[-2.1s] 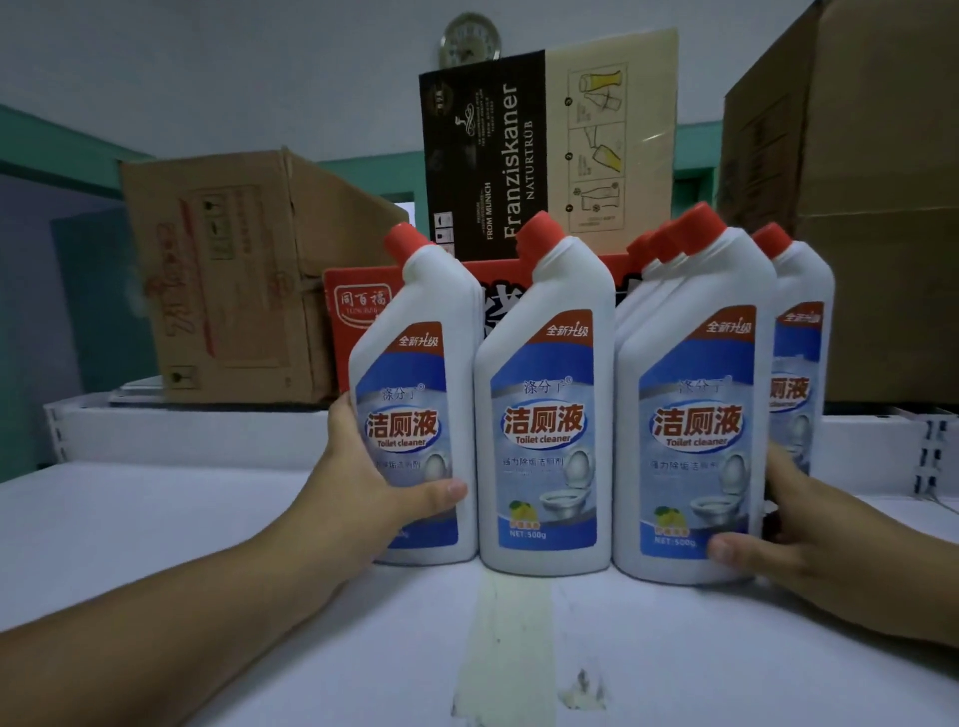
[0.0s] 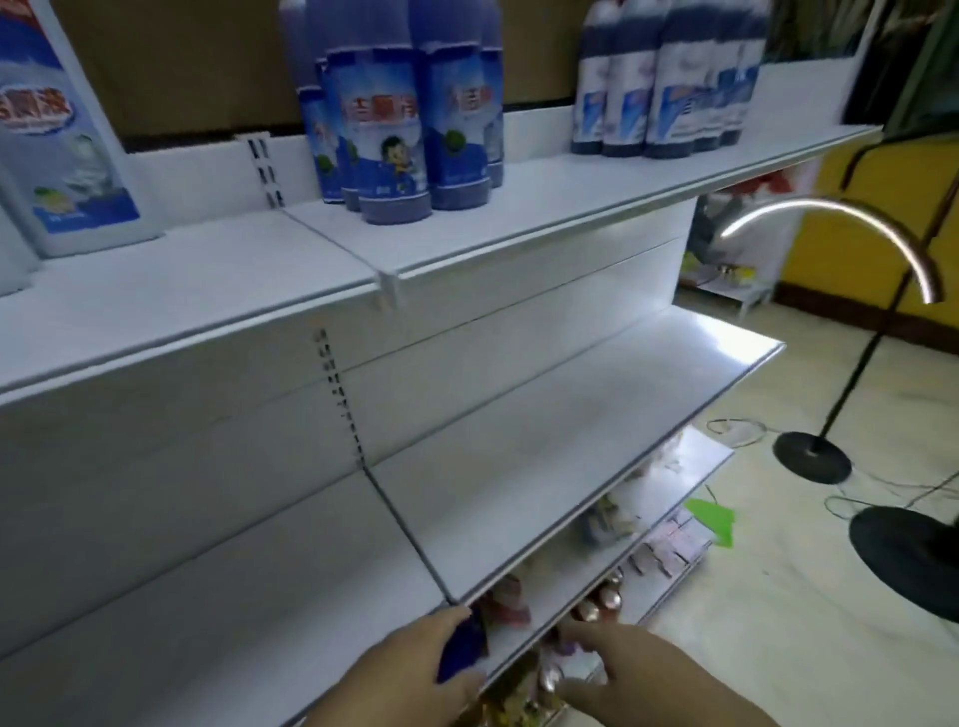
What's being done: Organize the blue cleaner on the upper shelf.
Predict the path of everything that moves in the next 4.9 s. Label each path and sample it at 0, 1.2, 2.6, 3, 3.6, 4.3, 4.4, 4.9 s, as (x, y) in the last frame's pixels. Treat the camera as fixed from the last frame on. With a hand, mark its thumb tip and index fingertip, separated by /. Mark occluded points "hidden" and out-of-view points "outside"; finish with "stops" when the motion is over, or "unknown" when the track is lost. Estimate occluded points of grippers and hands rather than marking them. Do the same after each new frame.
bunch of purple-blue cleaner bottles: (402, 108) (402, 108) (399, 131) (403, 128) (409, 123) (443, 77) (451, 73) (453, 62)
left hand: (504, 664)/(492, 595) (571, 441)/(544, 409) unknown
right hand: (541, 677)/(536, 628) (605, 474)/(584, 451) (504, 7)/(447, 58) unknown

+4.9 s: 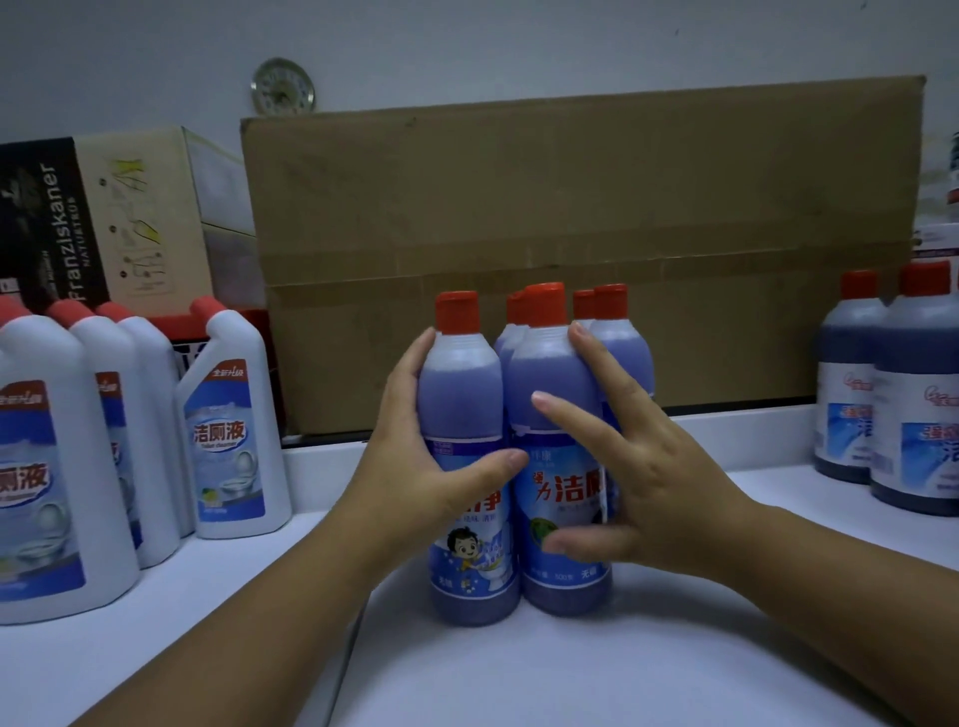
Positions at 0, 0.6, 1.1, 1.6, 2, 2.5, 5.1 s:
bunch of purple-blue cleaner bottles: (532, 453) (633, 447) stops
bunch of dark blue cleaner bottles: (895, 390) (895, 390) (895, 390) (895, 390) (895, 390) (895, 390) outside
left hand: (534, 463)/(442, 322) (455, 356)/(384, 267) (676, 569)/(689, 518) unknown
right hand: (534, 520)/(530, 386) (593, 416)/(603, 327) (725, 513)/(715, 478) unknown

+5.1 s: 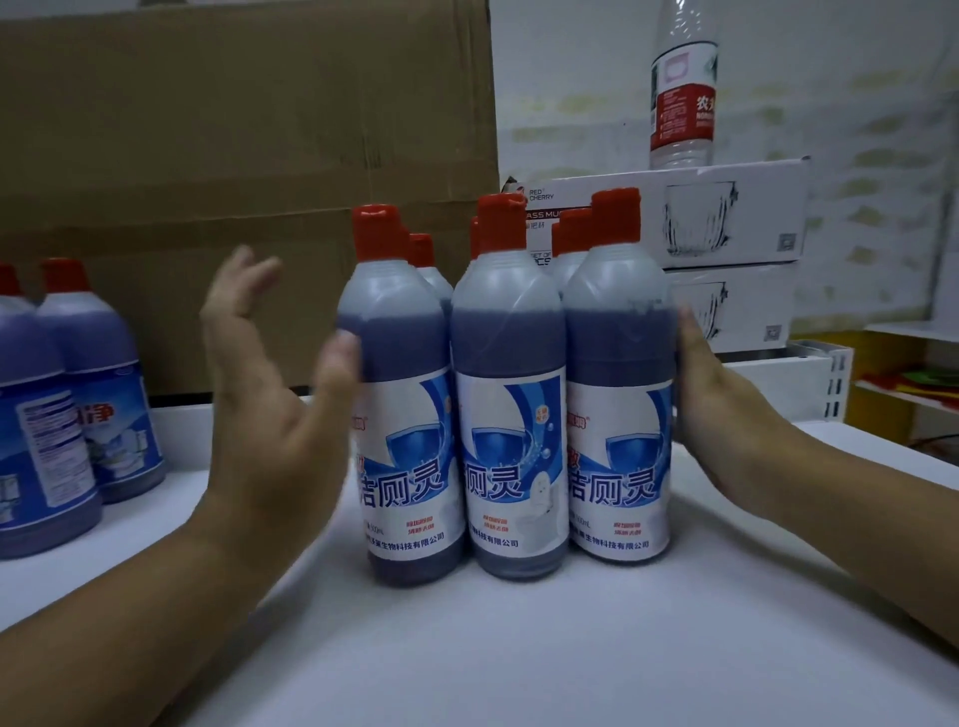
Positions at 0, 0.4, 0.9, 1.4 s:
left hand: (361, 326)/(314, 257) (550, 509)/(554, 384) (523, 496)/(528, 370) (530, 498)/(533, 373)
right hand: (680, 300)/(606, 324) (569, 433)/(618, 274) (591, 462)/(608, 295) (594, 475)/(615, 312)

